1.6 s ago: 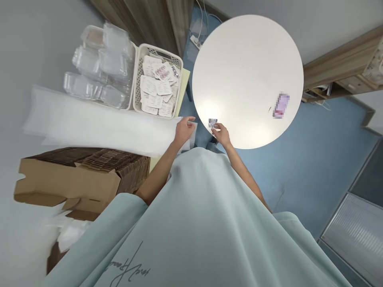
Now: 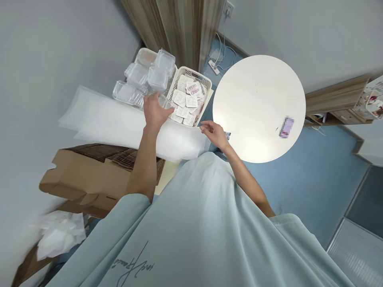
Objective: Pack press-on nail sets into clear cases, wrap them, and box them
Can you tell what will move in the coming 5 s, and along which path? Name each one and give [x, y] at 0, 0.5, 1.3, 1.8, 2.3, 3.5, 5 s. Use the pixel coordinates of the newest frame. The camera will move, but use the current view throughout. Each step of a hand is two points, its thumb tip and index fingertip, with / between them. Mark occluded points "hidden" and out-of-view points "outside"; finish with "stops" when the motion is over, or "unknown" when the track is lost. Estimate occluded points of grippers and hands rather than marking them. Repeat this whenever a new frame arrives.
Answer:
clear hinged plastic case: [165, 103] [233, 138] [265, 154] [265, 158] [266, 151] [260, 148] [265, 135]
left hand: [175, 110]/[164, 94] [245, 150]/[240, 124] [277, 168]/[276, 149] [279, 173]/[275, 153] [282, 162]/[273, 135] [271, 164]/[267, 142] [270, 139]/[261, 127]
right hand: [200, 127]/[199, 124] [230, 148]/[231, 126] [265, 166]/[265, 145] [267, 172]/[262, 150] [260, 158]/[266, 141] [257, 158]/[265, 133] [263, 154]/[279, 132]

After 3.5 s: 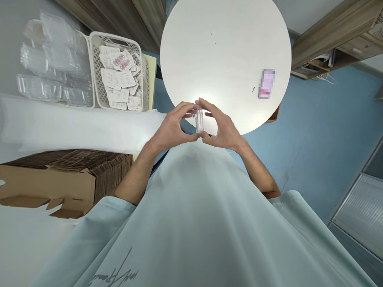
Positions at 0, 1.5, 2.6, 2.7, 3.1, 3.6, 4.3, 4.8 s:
card of dark press-on nails: [194, 113] [194, 113] [192, 111] [191, 111] [193, 113] [206, 98] [194, 122] [192, 122]
clear hinged plastic case: [199, 120] [196, 101] [148, 116] [146, 118] [152, 118] [184, 111] [193, 111] [191, 110]
left hand: [209, 138]/[205, 110] [184, 104]/[192, 91] [130, 114]/[142, 111] [127, 117]/[141, 114] [135, 114]/[148, 111] [177, 110]/[181, 105] [187, 108]/[191, 104] [184, 107]/[188, 103]
right hand: [197, 134]/[194, 98] [197, 128]/[211, 91] [193, 113]/[194, 107] [192, 113]/[194, 107] [195, 113]/[196, 111] [211, 101]/[216, 95] [198, 119]/[196, 113] [196, 122]/[193, 115]

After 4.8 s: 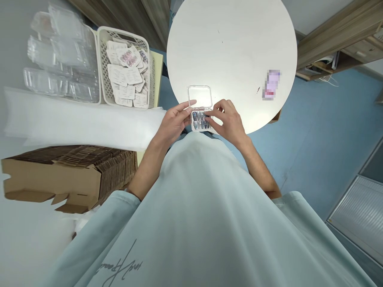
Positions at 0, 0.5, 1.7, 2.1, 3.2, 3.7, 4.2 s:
card of dark press-on nails: [201, 120] [201, 118] [205, 127] [204, 120] [204, 112] [196, 110] [193, 112]
clear hinged plastic case: [200, 109] [200, 107] [205, 125] [204, 120] [204, 112] [196, 110] [193, 112]
left hand: [195, 106]/[197, 102] [194, 103]/[197, 99] [193, 104]/[202, 111] [197, 109]/[200, 106] [201, 118]/[196, 109] [194, 115]/[190, 111] [191, 116]/[188, 114]
right hand: [204, 121]/[202, 114] [202, 121]/[199, 112] [218, 118]/[213, 113] [210, 134]/[216, 126] [207, 121]/[214, 129] [195, 114]/[203, 122] [196, 117]/[197, 121]

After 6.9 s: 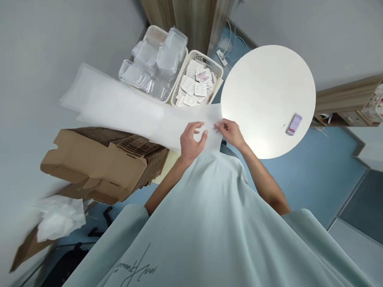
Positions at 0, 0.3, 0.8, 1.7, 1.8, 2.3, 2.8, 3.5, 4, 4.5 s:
card of dark press-on nails: [233, 128] [233, 128] [233, 128] [233, 128] [233, 128] [234, 127] [237, 125] [252, 133] stops
clear hinged plastic case: [233, 128] [233, 128] [233, 128] [233, 128] [233, 128] [233, 127] [236, 125] [250, 133] stops
white foam wrapping sheet: [153, 118] [198, 121] [249, 130] [255, 121] [254, 120] [248, 119] [251, 119] [250, 124] [249, 122] [247, 117]
left hand: [205, 131]/[204, 123] [216, 122]/[218, 102] [254, 117]/[252, 119] [244, 121]/[242, 119] [241, 120]/[241, 119] [226, 134]/[230, 126] [228, 130]/[230, 121] [240, 138]/[243, 130] [241, 138]/[243, 129] [238, 131]/[238, 134]
right hand: [213, 122]/[214, 128] [247, 126]/[243, 132] [274, 134]/[273, 136] [273, 108]/[273, 114] [271, 106]/[271, 113] [267, 104]/[268, 104] [252, 142]/[251, 135] [257, 141]/[258, 140] [255, 142]/[257, 141] [242, 138]/[241, 135]

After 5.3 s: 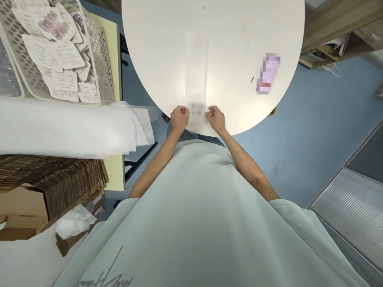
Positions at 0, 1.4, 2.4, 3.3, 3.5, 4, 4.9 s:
white foam wrapping sheet: [197, 80] [195, 80] [195, 78] [189, 75] [188, 77] [188, 75] [193, 97]
left hand: [186, 110]/[188, 110] [193, 107]/[195, 106] [197, 119]/[199, 107] [193, 104]/[190, 105] [192, 102]/[186, 106] [191, 93]/[183, 92] [195, 119]/[192, 110]
right hand: [207, 113]/[207, 109] [200, 110]/[201, 111] [210, 112]/[202, 105] [201, 103]/[200, 102] [200, 98]/[200, 99] [200, 96]/[195, 93] [199, 119]/[197, 110]

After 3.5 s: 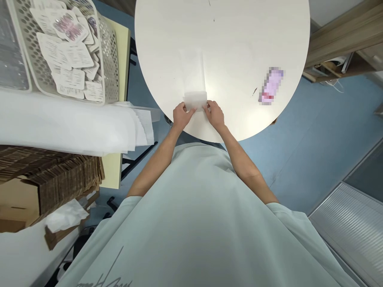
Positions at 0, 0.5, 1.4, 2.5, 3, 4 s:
white foam wrapping sheet: [193, 83] [193, 81] [197, 103] [196, 97] [198, 116] [199, 107]
left hand: [195, 107]/[188, 111] [195, 98]/[187, 97] [196, 124]/[195, 115] [196, 110]/[198, 97] [197, 130]/[197, 115] [191, 114]/[188, 111]
right hand: [203, 104]/[203, 105] [203, 102]/[199, 99] [200, 124]/[200, 115] [202, 107]/[196, 98] [201, 129]/[198, 119] [202, 112]/[205, 113]

